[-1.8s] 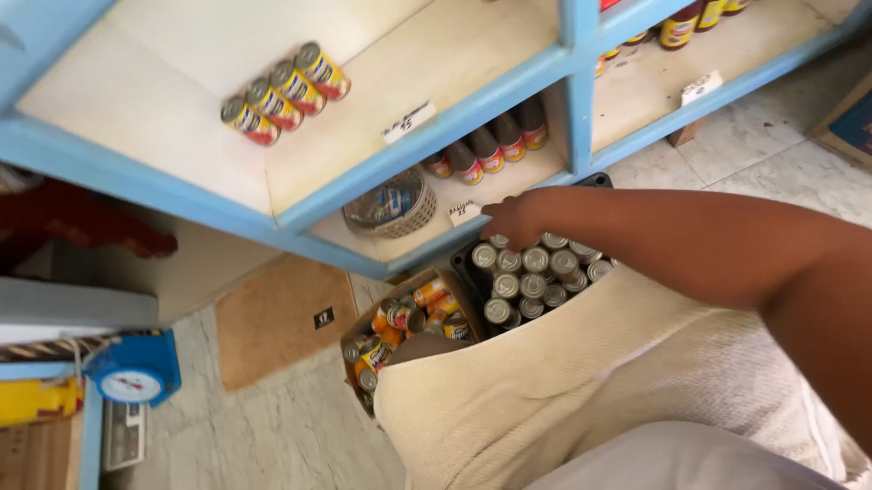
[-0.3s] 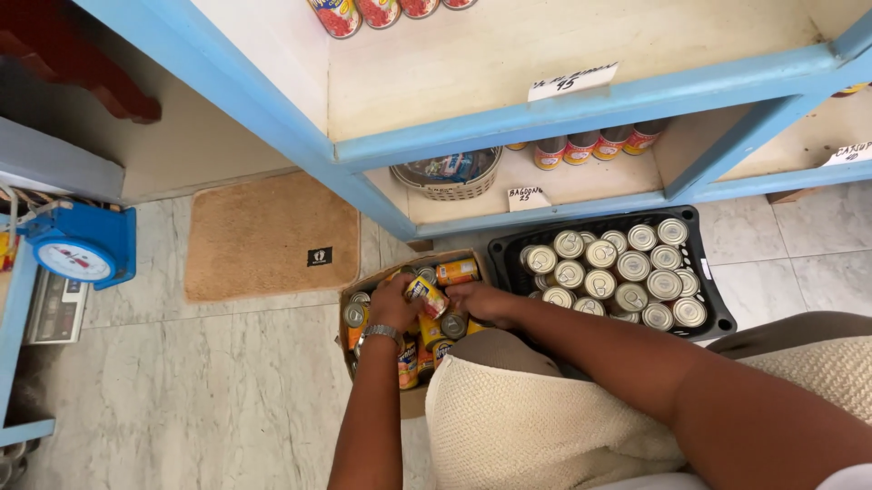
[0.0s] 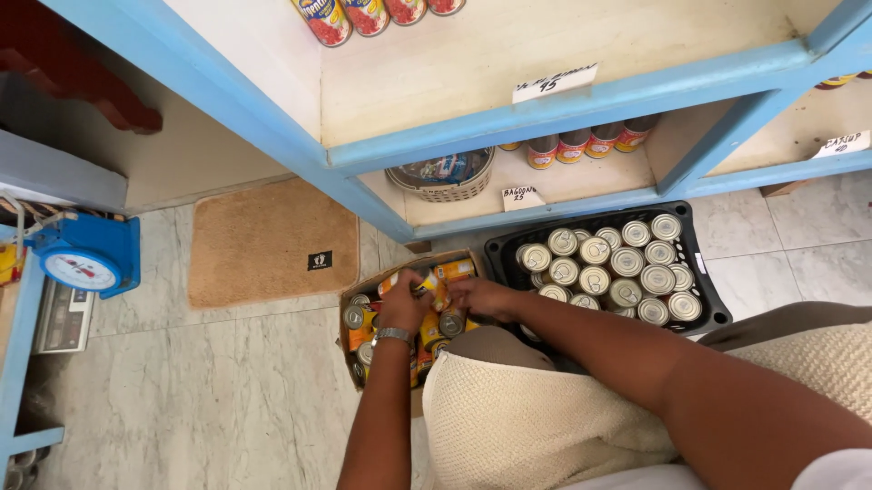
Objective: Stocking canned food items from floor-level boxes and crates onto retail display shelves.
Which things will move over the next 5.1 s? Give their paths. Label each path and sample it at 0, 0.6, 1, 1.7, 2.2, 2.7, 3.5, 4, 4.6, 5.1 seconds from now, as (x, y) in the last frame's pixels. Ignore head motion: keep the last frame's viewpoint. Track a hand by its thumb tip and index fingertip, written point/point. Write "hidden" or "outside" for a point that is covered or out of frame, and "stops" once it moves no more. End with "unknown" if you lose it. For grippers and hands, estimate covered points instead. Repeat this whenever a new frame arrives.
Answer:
small yellow Argentina can: (425, 286) (424, 250) (442, 145) outside outside outside outside outside outside outside
left hand: (433, 293)/(420, 284) (422, 258)/(407, 253) (417, 171)/(389, 146) (481, 7)/outside (481, 3)/outside (474, 24)/outside (501, 17)/outside outside outside outside
right hand: (459, 304)/(444, 297) (433, 274)/(439, 243) (437, 186)/(443, 128) outside outside outside outside outside outside outside

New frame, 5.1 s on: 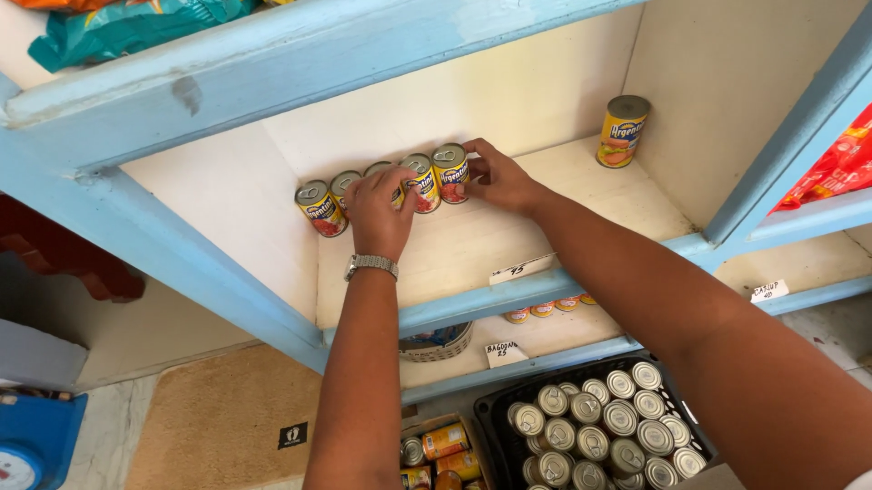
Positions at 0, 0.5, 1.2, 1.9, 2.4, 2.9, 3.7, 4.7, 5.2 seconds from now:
small yellow Argentina can: hidden hidden hidden hidden hidden (348, 489) (363, 443) (497, 179) (496, 178)
left hand: (413, 186)/(412, 177) (424, 211)/(423, 162) (393, 206)/(377, 167) (407, 252)/(386, 215) (361, 474)/(342, 449) outside/(345, 468) (348, 447)/(338, 437) (465, 197)/(488, 164) (464, 192)/(491, 155)
right hand: (456, 192)/(457, 156) (459, 189)/(456, 144) (457, 191)/(457, 151) (490, 148)/(501, 128) (388, 288)/(390, 264) outside (389, 445)/(376, 425) (520, 202)/(503, 164) (517, 205)/(509, 169)

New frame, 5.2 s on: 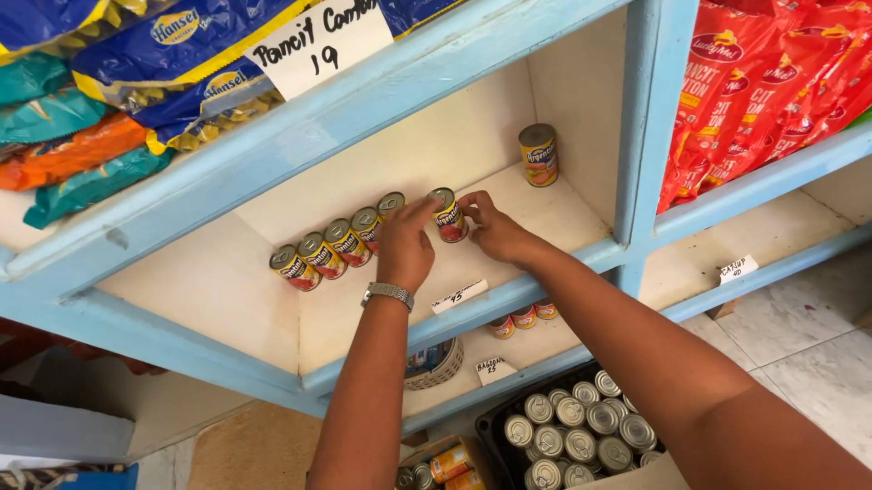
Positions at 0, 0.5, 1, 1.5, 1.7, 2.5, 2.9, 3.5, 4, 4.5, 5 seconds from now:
small yellow Argentina can: (447, 215) (452, 205) (451, 196) (445, 192) stops
left hand: (418, 233)/(434, 197) (375, 242)/(354, 204) (377, 240)/(359, 211) (372, 234)/(352, 209) (362, 235)/(338, 210) (367, 227)/(360, 210) (392, 225)/(391, 195) (396, 230)/(396, 195) (399, 226)/(397, 196) stops
right hand: (473, 235)/(460, 204) (472, 232)/(450, 224) (464, 229)/(438, 218) (455, 217)/(441, 212) (453, 214)/(451, 199) (452, 211)/(449, 194) (450, 215)/(445, 193) (451, 218)/(437, 179) (446, 212)/(438, 179) (437, 210)/(444, 181) (438, 209)/(444, 180)

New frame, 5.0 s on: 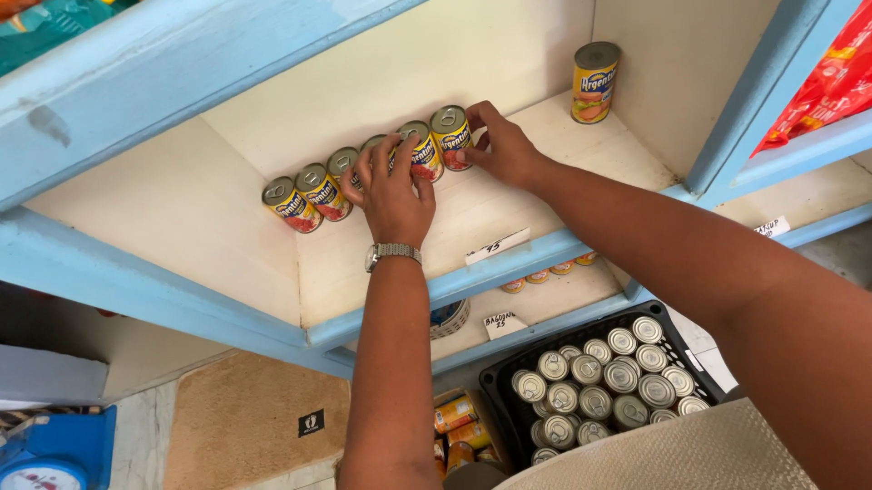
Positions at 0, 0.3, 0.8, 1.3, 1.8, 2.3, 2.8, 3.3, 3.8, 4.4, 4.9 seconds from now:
small yellow Argentina can: (452, 137) (453, 136) (436, 144) stops
small yellow Argentina can: hidden hidden hidden hidden outside (371, 482) (374, 474) (374, 443) (374, 443) (364, 327) (474, 167)
left hand: (418, 178)/(415, 138) (420, 179)/(416, 137) (405, 180)/(411, 139) (373, 425)/(377, 400) (366, 486)/(364, 463) (419, 480)/(383, 455) (409, 462)/(394, 444) (364, 435)/(394, 427) (364, 436)/(380, 420) (360, 344)/(330, 308) (433, 182)/(429, 154)
right hand: (457, 157)/(465, 121) (456, 157)/(466, 117) (478, 147)/(492, 80) unknown

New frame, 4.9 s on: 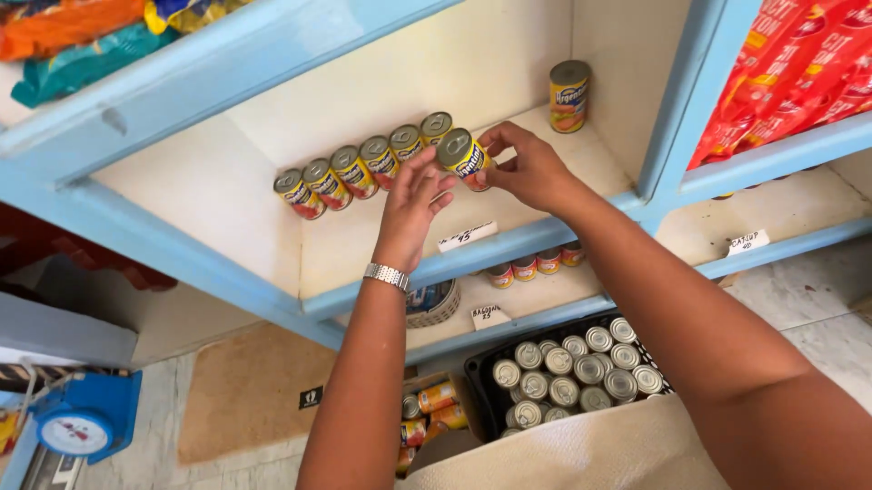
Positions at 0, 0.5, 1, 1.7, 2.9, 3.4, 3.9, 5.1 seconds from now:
small yellow Argentina can: (466, 159) (484, 157) (480, 140) (472, 138) (469, 133) (462, 138) stops
left hand: (432, 172)/(433, 150) (460, 161)/(460, 145) (457, 167)/(462, 150) (464, 172)/(467, 153) (468, 175)/(466, 151) (403, 167)/(405, 144) (358, 417)/(354, 398) (317, 391)/(307, 376)
right hand: (473, 176)/(482, 144) (491, 177)/(500, 150) (498, 168)/(499, 126) (494, 167)/(486, 123) (493, 176)/(483, 122) (524, 159)/(512, 119) (425, 251)/(401, 260) (369, 371)/(353, 353)

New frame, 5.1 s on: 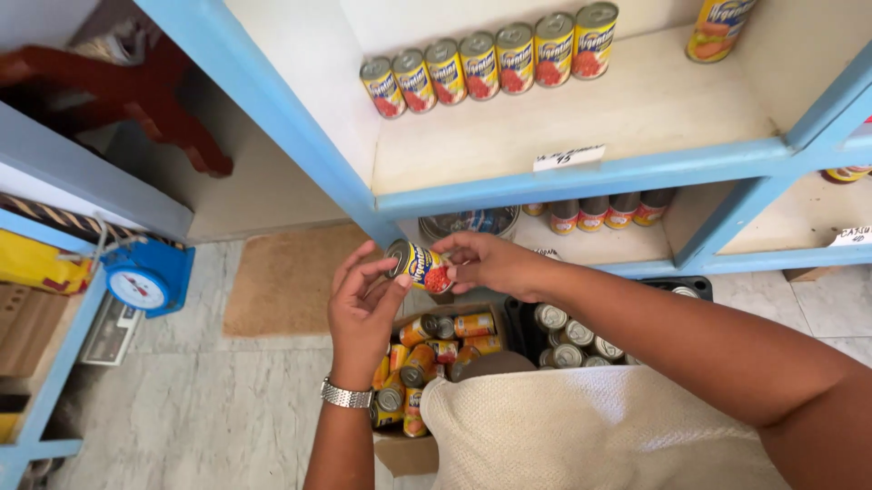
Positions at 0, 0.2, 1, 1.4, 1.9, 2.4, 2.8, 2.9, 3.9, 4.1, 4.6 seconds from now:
small yellow Argentina can: (421, 267) (423, 230) (587, 67) (615, 94) (619, 74) (626, 49) (626, 46) (626, 45) (617, 54) stops
left hand: (401, 279)/(392, 264) (401, 248)/(391, 240) (577, 78)/(569, 65) (613, 92)/(609, 81) (612, 82)/(630, 53) (591, 82)/(626, 38) (586, 75)/(629, 31) (588, 74)/(629, 31) (466, 209)/(480, 186) (404, 292)/(415, 271) (377, 352)/(386, 334)
right hand: (448, 273)/(430, 256) (457, 241)/(439, 215) (607, 83)/(596, 54) (633, 102)/(617, 86) (617, 96)/(622, 60) (627, 85)/(643, 34) (631, 85)/(644, 31) (632, 86)/(643, 31) (655, 53)/(662, 2) (625, 64)/(630, 19) (646, 84)/(643, 76)

